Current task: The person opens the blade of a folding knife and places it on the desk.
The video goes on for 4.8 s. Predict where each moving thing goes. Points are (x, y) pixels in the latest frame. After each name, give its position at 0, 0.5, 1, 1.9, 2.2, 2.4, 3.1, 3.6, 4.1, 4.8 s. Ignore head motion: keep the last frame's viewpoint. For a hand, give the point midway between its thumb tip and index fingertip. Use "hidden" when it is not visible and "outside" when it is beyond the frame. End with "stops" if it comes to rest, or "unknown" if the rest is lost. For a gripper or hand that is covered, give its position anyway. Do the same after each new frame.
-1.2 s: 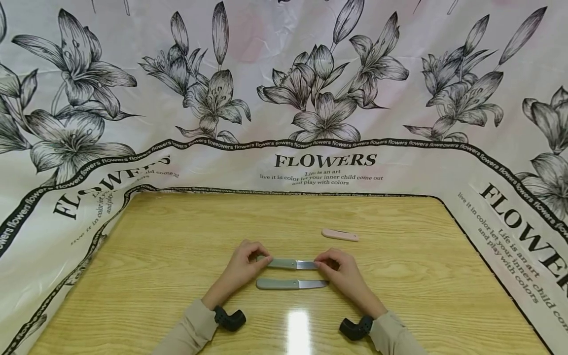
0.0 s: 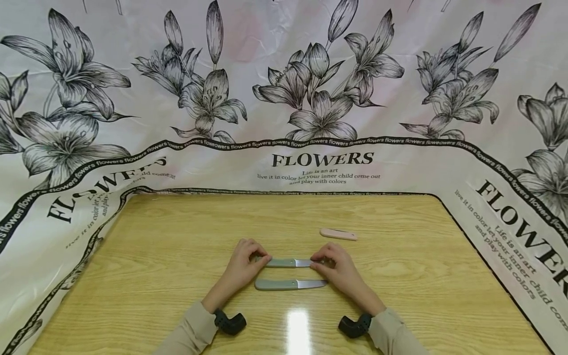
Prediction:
left hand: (276, 258) (274, 256) (279, 260) (279, 257) (279, 253) (284, 248) (323, 229) (331, 229) (332, 231) (325, 224)
right hand: (316, 262) (315, 260) (315, 260) (322, 251) (328, 241) (332, 234) (342, 226) (347, 235) (347, 232) (342, 227)

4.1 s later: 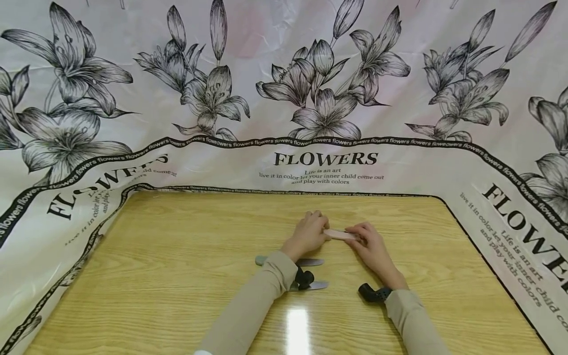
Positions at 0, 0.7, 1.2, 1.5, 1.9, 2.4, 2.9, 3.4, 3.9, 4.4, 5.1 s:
pink folding knife: (340, 235) (333, 227) (318, 233) (308, 242) (290, 256) (285, 264) (285, 263) (285, 266) (285, 265) (289, 264) (292, 261)
left hand: (334, 233) (327, 225) (312, 230) (302, 240) (291, 256) (293, 265) (292, 265) (294, 267) (292, 266) (292, 266) (288, 262)
right hand: (350, 233) (345, 229) (329, 233) (319, 242) (306, 255) (303, 264) (307, 262) (302, 265) (308, 261) (315, 257) (323, 251)

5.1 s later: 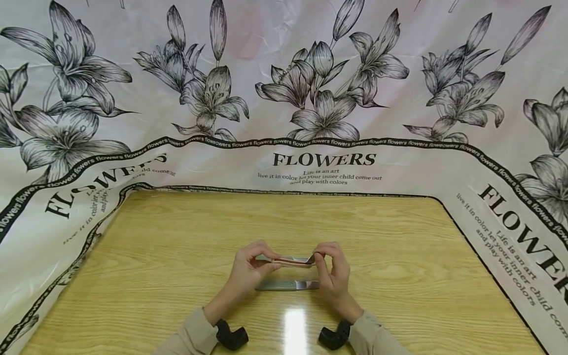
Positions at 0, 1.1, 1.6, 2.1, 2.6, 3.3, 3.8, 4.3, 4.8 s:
pink folding knife: (289, 262) (292, 255) (287, 242) (286, 240) (287, 243) stops
left hand: (285, 262) (272, 246) (262, 235) (264, 232) (269, 236) stops
right hand: (320, 252) (333, 244) (328, 243) (326, 243) (323, 244) (323, 245) (322, 244) (320, 247) (318, 243)

